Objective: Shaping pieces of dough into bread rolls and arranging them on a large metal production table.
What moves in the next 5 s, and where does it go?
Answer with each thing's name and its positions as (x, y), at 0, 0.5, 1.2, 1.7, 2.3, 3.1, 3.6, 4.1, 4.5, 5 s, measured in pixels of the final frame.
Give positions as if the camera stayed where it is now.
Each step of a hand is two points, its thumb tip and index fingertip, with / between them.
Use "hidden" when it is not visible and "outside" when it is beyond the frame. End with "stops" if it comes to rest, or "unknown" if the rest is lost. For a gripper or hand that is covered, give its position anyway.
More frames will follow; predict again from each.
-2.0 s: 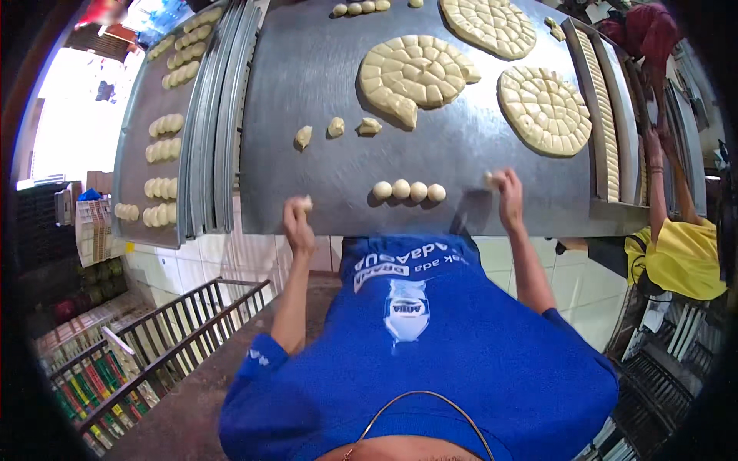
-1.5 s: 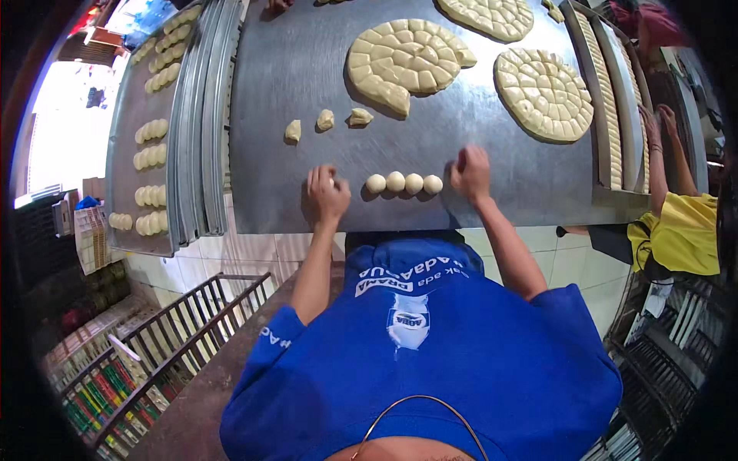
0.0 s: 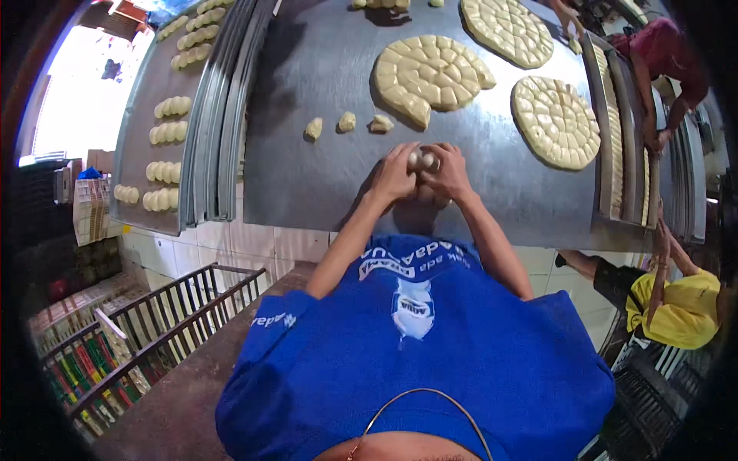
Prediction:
small dough piece: (314, 128) (314, 128) (314, 128) (339, 160) hidden hidden hidden (327, 181) (123, 152) (123, 152)
small dough piece: (347, 121) (347, 121) (347, 121) hidden hidden hidden hidden (490, 191) (140, 140) (140, 140)
small dough piece: (381, 123) (365, 141) (245, 119) hidden hidden hidden hidden hidden hidden hidden
left hand: (410, 168)/(416, 148) (349, 147)/(346, 135) (258, 123)/(246, 116) (334, 166)/(337, 163) (351, 163)/(345, 159) (297, 164)/(298, 159) (309, 164)/(309, 161) (333, 191)/(330, 173) (409, 195)/(422, 170) (428, 203)/(432, 192)
right hand: (431, 169)/(426, 149) (367, 147)/(363, 133) (350, 98)/(348, 92) (368, 163)/(371, 166) (479, 157)/(485, 162) (516, 166)/(517, 171) (511, 165)/(513, 165) (484, 195)/(490, 179) (463, 172)/(465, 156) (431, 161)/(433, 141)

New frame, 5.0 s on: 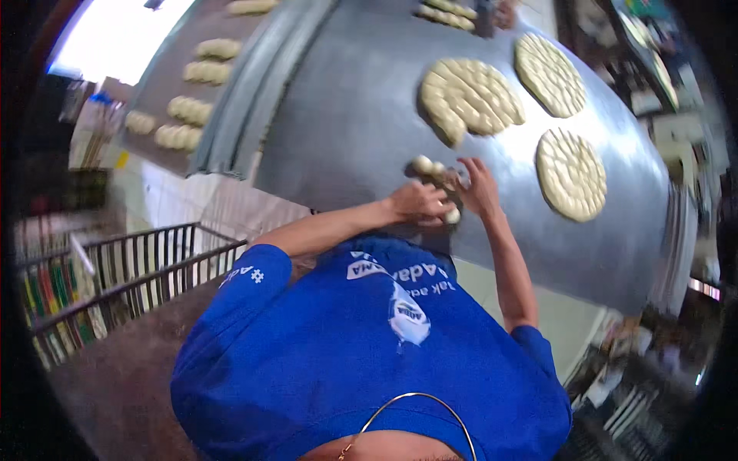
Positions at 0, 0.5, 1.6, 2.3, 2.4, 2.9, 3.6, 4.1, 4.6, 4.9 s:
round dough ball: (451, 214) (163, 85) (160, 99) stops
small dough piece: hidden hidden hidden (440, 170) (434, 196) (433, 204) (393, 146) (363, 107) stops
small dough piece: hidden hidden hidden (424, 137) (424, 137) (424, 137) (424, 137) (426, 135) (435, 206) (413, 184)
left hand: (441, 214)/(448, 205) (165, 89)/(162, 78) (189, 164)/(176, 149) (407, 193)/(409, 181) (410, 199)/(410, 190) (434, 221)/(432, 206) (300, 258)/(306, 282) (431, 140)/(420, 133) (438, 218)/(443, 189) (423, 216)/(423, 193)
right hand: (452, 176)/(458, 158) (437, 177)/(435, 159) (348, 91)/(358, 84) (442, 181)/(449, 182) (433, 202)/(447, 189) (424, 216)/(427, 208) (439, 279)/(449, 277) (442, 201)/(450, 191) (424, 218)/(427, 201) (413, 213)/(421, 207)

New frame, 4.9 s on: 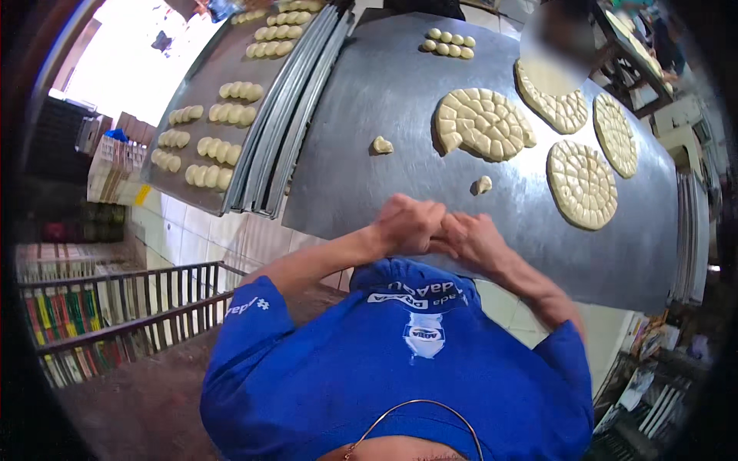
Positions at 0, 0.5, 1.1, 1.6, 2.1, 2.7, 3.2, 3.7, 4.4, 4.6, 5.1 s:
small dough piece: (382, 145) (382, 145) (382, 145) (382, 145) (382, 145) (382, 145) (382, 145) (382, 145) (382, 147) (379, 171) (356, 176)
small dough piece: (483, 184) (483, 184) (483, 184) (483, 184) (483, 184) (483, 184) (483, 184) (483, 184) (480, 176) (473, 204) (495, 194)
small dough piece: (436, 214) (383, 172) (401, 168) stops
small dough piece: hidden hidden (448, 141) (450, 184) (445, 222) (409, 212) (367, 200) (441, 184) stops
left hand: (449, 242)/(447, 221) (382, 177)/(383, 143) (388, 211)/(385, 197) (422, 194)/(430, 190) (445, 230)/(447, 225) (437, 242)/(419, 234) (353, 190)/(362, 181) (437, 229)/(441, 213) (380, 149)/(381, 139) (371, 177)/(377, 169) (369, 170)/(358, 162)
right hand: (439, 241)/(446, 235) (448, 198)/(456, 183) (439, 139)/(460, 148) (448, 198)/(464, 184) (455, 230)/(463, 213) (432, 236)/(437, 229) (431, 211)/(437, 185) (433, 239)/(430, 229) (469, 188)/(471, 176) (465, 210)/(464, 205) (488, 193)/(498, 189)

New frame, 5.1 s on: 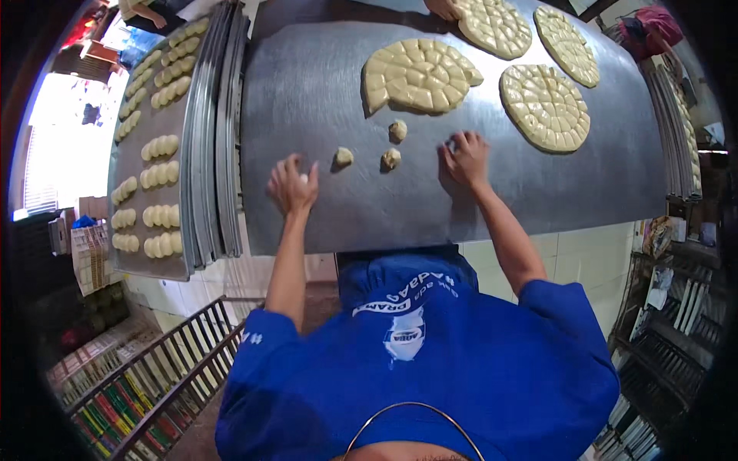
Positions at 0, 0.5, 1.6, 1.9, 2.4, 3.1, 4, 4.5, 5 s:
small dough piece: (302, 179) hidden (380, 197) stops
small dough piece: (452, 146) hidden (394, 194) stops
small dough piece: (344, 157) (344, 157) (344, 157) (344, 157) (344, 157) (353, 171) (294, 214) (316, 214) (339, 213)
small dough piece: (398, 130) (398, 130) (398, 130) (393, 128) (365, 231) hidden hidden hidden hidden
small dough piece: (391, 159) (391, 159) (391, 159) (391, 159) (391, 159) (405, 166) hidden hidden (447, 186)
left hand: (313, 168)/(299, 164) (297, 177)/(293, 177) (382, 205)/(381, 182) (375, 192)/(369, 168) (379, 221)/(386, 208) (348, 185)/(355, 169) (300, 203)/(298, 199) (305, 195)/(304, 192) (341, 222)/(339, 204)
right hand: (445, 147)/(454, 140) (445, 141)/(451, 140) (403, 196)/(398, 177) (394, 136)/(394, 120) (397, 225)/(387, 217) (415, 191)/(403, 184) (472, 165)/(477, 168) (467, 154)/(469, 152) (445, 200)/(444, 180)

